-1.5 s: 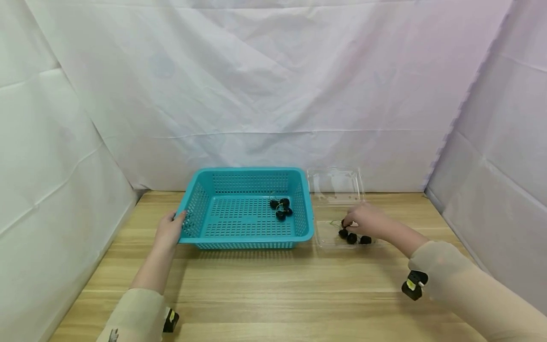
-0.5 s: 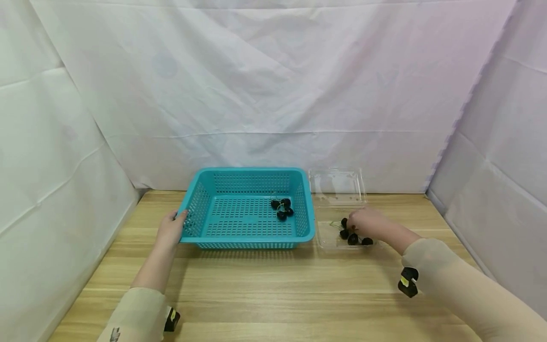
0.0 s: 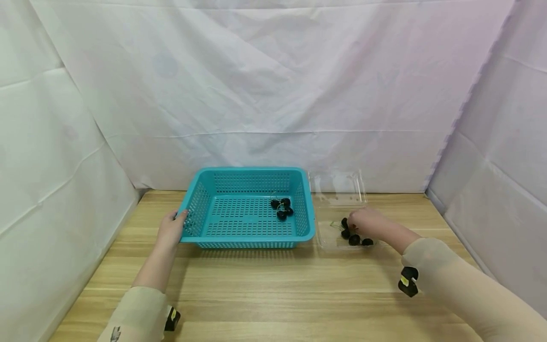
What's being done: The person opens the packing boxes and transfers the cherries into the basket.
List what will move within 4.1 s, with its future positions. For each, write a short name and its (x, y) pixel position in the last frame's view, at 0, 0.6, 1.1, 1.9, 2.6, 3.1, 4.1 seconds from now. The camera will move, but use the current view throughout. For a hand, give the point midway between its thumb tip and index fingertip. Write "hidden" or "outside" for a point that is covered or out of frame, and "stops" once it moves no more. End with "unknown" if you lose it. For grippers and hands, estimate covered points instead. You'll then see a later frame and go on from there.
pair of dark cherries: (361, 240) (361, 241) (361, 240) (358, 232) (352, 226) (346, 223) (327, 214)
right hand: (358, 233) (358, 231) (359, 229) (359, 226) (353, 221) (344, 218) (326, 205)

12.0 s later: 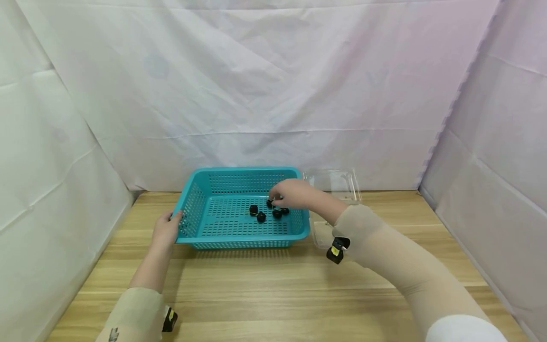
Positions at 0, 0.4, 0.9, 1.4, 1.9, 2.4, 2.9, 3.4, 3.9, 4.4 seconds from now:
right hand: (270, 204) (278, 207) (292, 206) (308, 211) (319, 218) (326, 223) (330, 227) (333, 230) stops

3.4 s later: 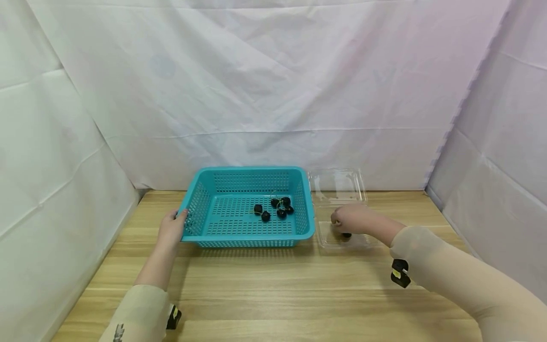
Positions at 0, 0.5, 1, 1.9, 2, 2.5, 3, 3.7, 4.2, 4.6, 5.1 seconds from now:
pair of dark cherries: (346, 233) (348, 236) (350, 236) (359, 238) (360, 239) (359, 239) (358, 237) (346, 230) (342, 225) (337, 222) (324, 215)
right hand: (338, 230) (341, 232) (342, 232) (347, 235) (347, 235) (345, 235) (348, 231) (344, 226) (337, 223) (333, 220) (326, 210)

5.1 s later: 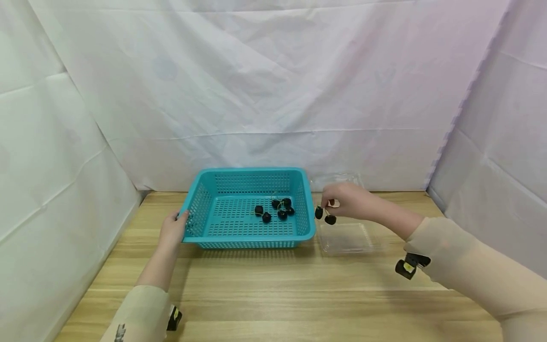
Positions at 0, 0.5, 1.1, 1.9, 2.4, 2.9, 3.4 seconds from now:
pair of dark cherries: (325, 216) (307, 216) (295, 218) (286, 222) (284, 220) (283, 216) hidden
right hand: (327, 211) (311, 208) (296, 211) (282, 213) (280, 212) (278, 208) unknown

